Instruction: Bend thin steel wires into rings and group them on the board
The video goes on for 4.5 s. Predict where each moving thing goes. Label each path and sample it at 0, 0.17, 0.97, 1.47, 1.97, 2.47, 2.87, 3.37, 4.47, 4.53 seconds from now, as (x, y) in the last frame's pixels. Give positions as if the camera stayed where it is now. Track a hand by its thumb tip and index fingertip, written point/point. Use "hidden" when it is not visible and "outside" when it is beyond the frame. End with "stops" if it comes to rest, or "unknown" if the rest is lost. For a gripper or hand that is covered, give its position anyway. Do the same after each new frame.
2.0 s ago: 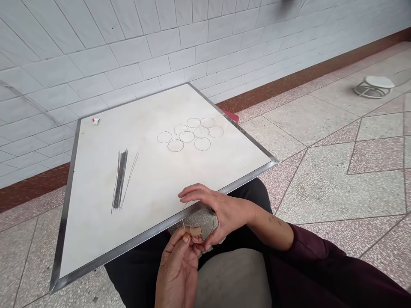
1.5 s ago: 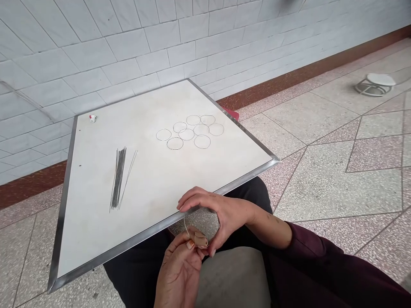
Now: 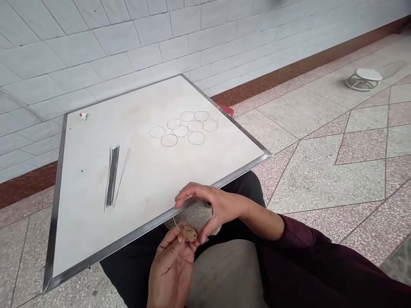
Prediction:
thin curved steel wire: (192, 217) (177, 210) (163, 204) (166, 203) (164, 204) (169, 202) (167, 203) (165, 204) (163, 209) (164, 209)
left hand: (186, 234)/(188, 235) (177, 229)/(177, 227) (167, 223)/(169, 220) (170, 223)/(168, 222) (166, 220)/(168, 221) (169, 219)/(172, 220) (166, 220)/(168, 216) (162, 219)/(164, 218) (158, 226)/(159, 227) (158, 226)/(158, 227)
right hand: (203, 251)/(177, 200) (203, 255)/(177, 189) (175, 229)/(178, 222) (175, 220)/(180, 219) (175, 222)/(179, 218) (175, 219)/(180, 218) (175, 217)/(178, 217) (175, 222)/(179, 222) (180, 215)/(184, 214) (180, 214)/(184, 212)

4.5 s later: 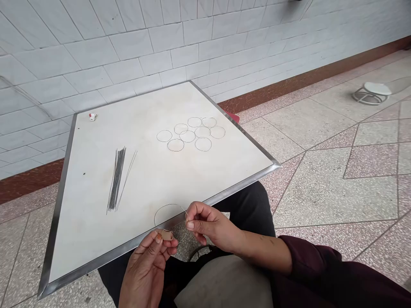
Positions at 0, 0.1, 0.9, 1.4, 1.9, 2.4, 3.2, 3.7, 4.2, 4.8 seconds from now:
thin curved steel wire: (170, 216) (171, 217) (175, 218) (177, 218) (181, 221) (188, 225) (197, 247) (195, 239) stops
left hand: (165, 235)/(164, 236) (165, 235)/(164, 236) (167, 234)/(166, 234) (169, 237)/(167, 235) (172, 235)/(172, 233) (180, 237)/(185, 239) (190, 249)/(198, 259) (188, 241)/(197, 251) (180, 234)/(188, 250) (186, 237)/(192, 248)
right hand: (188, 225)/(192, 223) (188, 223)/(191, 221) (192, 217)/(193, 220) (192, 216)/(194, 217) (192, 277)/(181, 197) (188, 264)/(179, 202) (184, 246)/(177, 251) (186, 243)/(184, 241) (184, 235)/(182, 236) (185, 237)/(185, 239)

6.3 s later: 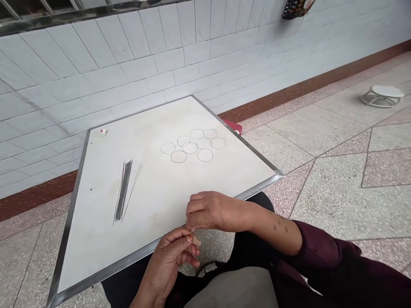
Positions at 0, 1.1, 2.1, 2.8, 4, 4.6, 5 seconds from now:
thin curved steel wire: (202, 232) (206, 220) (184, 217) (173, 217) (183, 231) (186, 233) (184, 228)
left hand: (194, 234)/(196, 242) (199, 229)/(197, 231) (175, 228)/(176, 228) (169, 233)/(168, 234) (175, 246)/(179, 252) (175, 242)/(178, 244) (165, 236)/(176, 233)
right hand: (190, 228)/(190, 230) (196, 217)/(193, 225) (177, 249)/(181, 233) (173, 234)/(170, 240) (185, 275)/(172, 207) (185, 264)/(171, 216) (182, 256)/(170, 211)

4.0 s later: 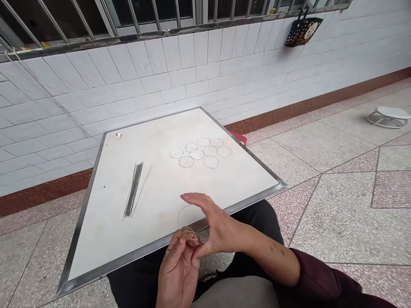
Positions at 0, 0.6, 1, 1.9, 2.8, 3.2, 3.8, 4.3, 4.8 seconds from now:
thin curved steel wire: (193, 222) (195, 226) (193, 221) (199, 227) (201, 232) (202, 235) (204, 234) (205, 236) (198, 221)
left hand: (186, 236)/(189, 241) (186, 232)/(188, 235) (176, 227)/(186, 226) (189, 236)/(193, 237) (189, 237)/(193, 238) (192, 238)/(196, 242) (193, 236)/(199, 241) (196, 231)/(199, 235) (189, 220)/(187, 221)
right hand: (193, 262)/(185, 199) (193, 255)/(183, 208) (190, 247)/(182, 204) (192, 234)/(184, 231) (194, 229)/(191, 223) (194, 231)/(192, 231) (193, 236)/(192, 235) (194, 231)/(192, 230) (195, 254)/(181, 205)

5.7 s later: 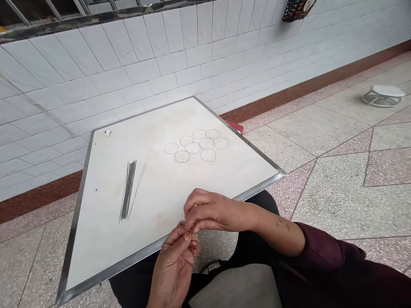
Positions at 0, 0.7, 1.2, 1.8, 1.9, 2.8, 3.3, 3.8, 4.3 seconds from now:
thin curved steel wire: (203, 231) (204, 237) (208, 242) (187, 223) (186, 222) (183, 212) (183, 214) (177, 219) (181, 219)
left hand: (191, 233)/(188, 234) (196, 239)/(194, 234) (199, 249)/(197, 243) (183, 235)/(179, 235) (183, 234)/(179, 233) (180, 228)/(182, 229) (180, 232)/(182, 233) (171, 236)/(171, 233) (175, 233)/(174, 234)
right hand: (193, 234)/(187, 230) (193, 230)/(189, 241) (196, 240)/(193, 242) (185, 248)/(189, 242) (186, 244)/(188, 239) (189, 227)/(191, 233) (192, 232)/(191, 239) (188, 238)/(183, 241) (189, 236)/(186, 242)

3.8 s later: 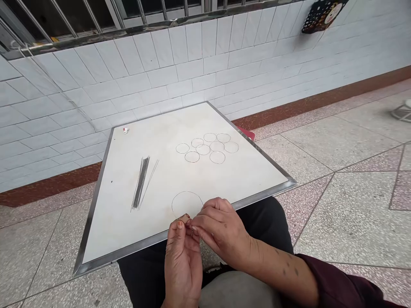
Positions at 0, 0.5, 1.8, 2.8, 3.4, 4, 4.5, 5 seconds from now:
thin curved steel wire: (187, 207) (190, 207) (190, 206) (195, 211) (198, 214) (205, 227) (204, 225) (202, 224)
left hand: (181, 221)/(180, 219) (185, 220)/(182, 221) (180, 220)/(177, 220) (184, 222)/(180, 222) (185, 223)/(184, 225) (191, 223)/(192, 226) (190, 224)/(192, 227) (177, 216)/(192, 208)
right hand: (196, 225)/(191, 226) (197, 222)/(194, 228) (195, 227)/(193, 227) (199, 239)/(199, 215) (200, 253)/(198, 223) (200, 250)/(192, 207) (200, 246)/(192, 206) (197, 245)/(191, 204)

